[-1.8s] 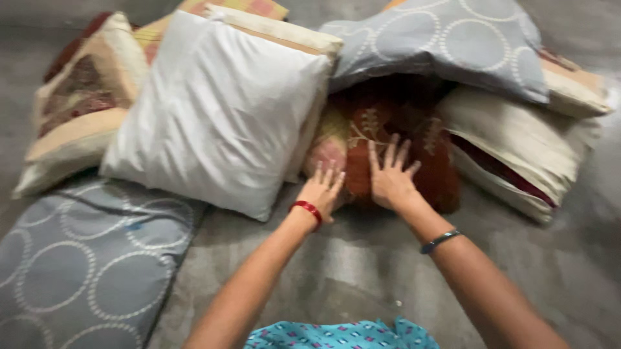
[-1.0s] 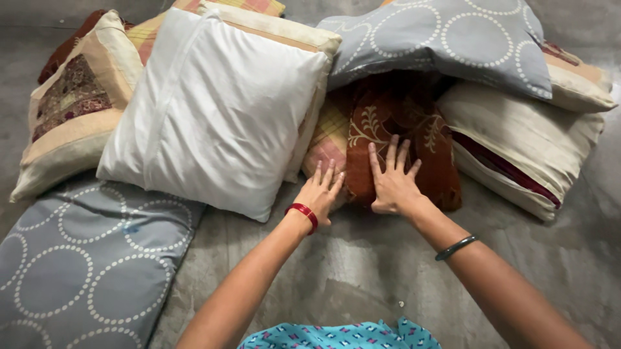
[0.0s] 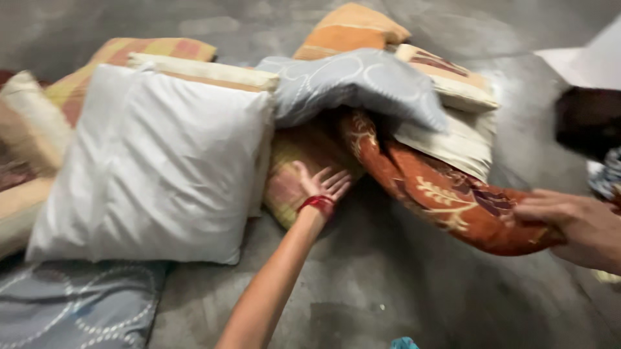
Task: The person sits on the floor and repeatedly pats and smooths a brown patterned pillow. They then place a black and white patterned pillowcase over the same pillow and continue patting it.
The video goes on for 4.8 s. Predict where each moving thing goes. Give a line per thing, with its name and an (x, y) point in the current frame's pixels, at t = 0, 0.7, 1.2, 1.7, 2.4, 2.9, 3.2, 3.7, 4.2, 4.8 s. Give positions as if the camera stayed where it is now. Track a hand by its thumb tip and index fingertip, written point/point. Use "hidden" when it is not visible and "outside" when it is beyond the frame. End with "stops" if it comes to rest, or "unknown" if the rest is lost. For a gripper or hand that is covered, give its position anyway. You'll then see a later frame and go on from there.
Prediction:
brown leaf-patterned pillow: (441, 196) (421, 231) (415, 228) (428, 273) (431, 282) (415, 285) (362, 282) (365, 273) (359, 273) (354, 273)
left hand: (294, 162)/(330, 168) (361, 151)/(331, 163) (337, 176)/(336, 180) (363, 304)/(360, 335) (380, 242)/(378, 213) (377, 243)/(370, 214) (303, 255)/(278, 230) (295, 245)/(271, 223) (294, 240)/(269, 219) (303, 267)/(284, 242)
right hand: (527, 236)/(503, 213) (352, 224)/(391, 175) (369, 227)/(375, 196) (425, 324)/(402, 276) (398, 251)/(398, 225) (482, 241)/(494, 232) (411, 219)/(414, 202) (352, 239)/(346, 213) (379, 227)/(379, 205) (430, 244)/(433, 219)

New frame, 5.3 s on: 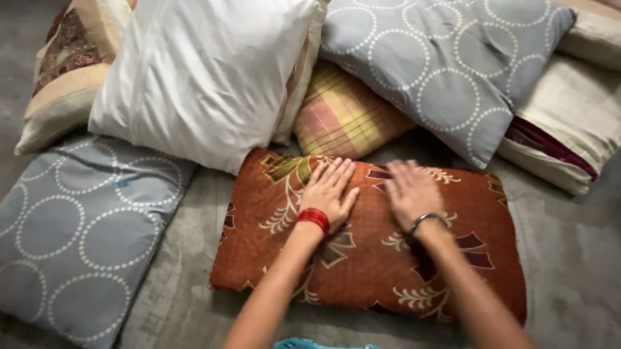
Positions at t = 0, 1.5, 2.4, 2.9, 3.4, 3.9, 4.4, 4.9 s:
brown leaf-patterned pillow: (371, 236) (369, 236) (376, 251) (375, 254) (373, 262) (375, 263) (389, 243) (386, 246)
left hand: (356, 191)/(351, 163) (305, 193)/(289, 164) (352, 188)/(334, 181) (329, 182)/(315, 184) (305, 181)/(286, 180) (239, 210)/(230, 186) (254, 207)/(241, 186) (348, 291)/(327, 241)
right hand: (388, 182)/(392, 161) (419, 211)/(435, 187) (361, 193)/(370, 177) (395, 195)/(406, 187) (417, 195)/(428, 188) (530, 230)/(520, 213) (544, 251)/(551, 228) (407, 283)/(428, 247)

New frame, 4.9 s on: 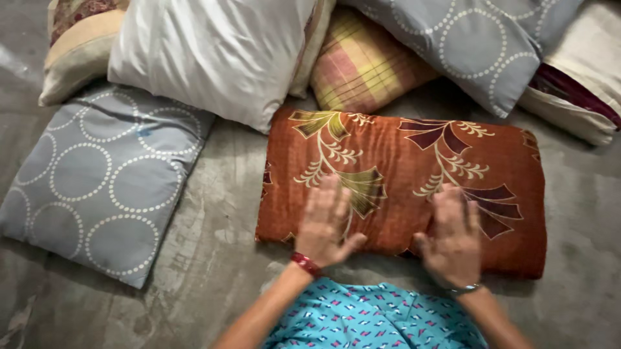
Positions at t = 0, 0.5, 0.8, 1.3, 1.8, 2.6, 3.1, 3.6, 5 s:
brown leaf-patterned pillow: (403, 191) (402, 182) (401, 174) (402, 172) (401, 198) (398, 195) (401, 192) (397, 199) (395, 198)
left hand: (365, 234)/(345, 187) (364, 219)/(354, 181) (362, 218)/(344, 180) (359, 213)/(345, 181) (370, 194)/(361, 156) unknown
right hand: (422, 226)/(444, 191) (371, 234)/(373, 196) (384, 233)/(353, 207) (396, 180)/(395, 147) (410, 176)/(416, 140) (489, 154)/(510, 134) (434, 157)/(435, 129) (506, 170)/(527, 149) (406, 184)/(411, 152)

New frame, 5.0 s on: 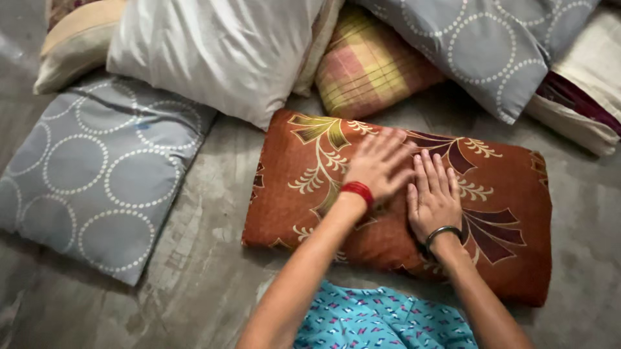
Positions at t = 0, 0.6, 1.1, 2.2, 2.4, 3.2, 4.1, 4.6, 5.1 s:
left hand: (410, 174)/(405, 140) (295, 143)/(266, 126) (353, 160)/(355, 134) (290, 190)/(269, 161) (288, 171)/(261, 144) (285, 155)/(264, 128) (371, 182)/(370, 151) stops
right hand: (412, 187)/(419, 155) (401, 183)/(413, 154) (449, 155)/(457, 133) (439, 213)/(446, 184) (424, 205)/(436, 176) (399, 192)/(410, 162) (513, 180)/(543, 171) (449, 146)/(458, 133) (484, 216)/(511, 191)

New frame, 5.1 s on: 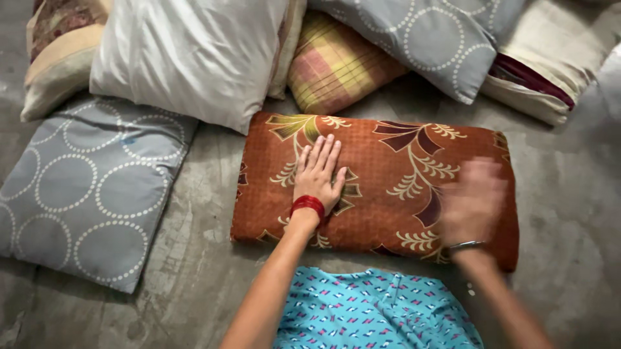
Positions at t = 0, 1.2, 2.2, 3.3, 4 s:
brown leaf-patterned pillow: (376, 188) (401, 114) (385, 181) stops
left hand: (344, 168)/(337, 140) (229, 128)/(236, 118) (300, 153)/(290, 126) (293, 155)/(284, 128) (290, 155)/(281, 129)
right hand: (450, 190)/(471, 165) (543, 165)/(537, 155) (509, 145)/(544, 139) (364, 165)/(367, 137) (404, 183)/(411, 152)

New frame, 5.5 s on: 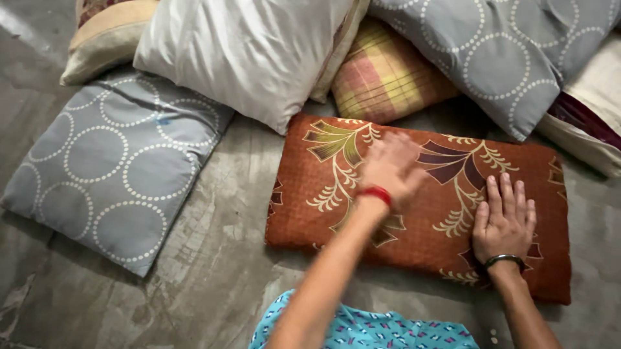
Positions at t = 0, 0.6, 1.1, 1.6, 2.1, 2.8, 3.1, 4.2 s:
brown leaf-patterned pillow: (419, 204) (425, 214) (417, 210) (419, 214) (416, 219) (410, 219) (418, 220) (416, 226)
left hand: (424, 171)/(416, 142) (305, 160)/(284, 141) (298, 161)/(287, 149) (337, 163)/(308, 121) (369, 199)/(359, 152) (401, 208)/(403, 159) (365, 199)/(360, 139) (346, 217)/(324, 156)
right hand: (485, 205)/(493, 177) (486, 208)/(496, 182) (549, 192)/(553, 198) (524, 184)/(544, 167) (463, 206)/(477, 169) (430, 205)/(436, 163) (471, 214)/(469, 152) (487, 234)/(520, 180)

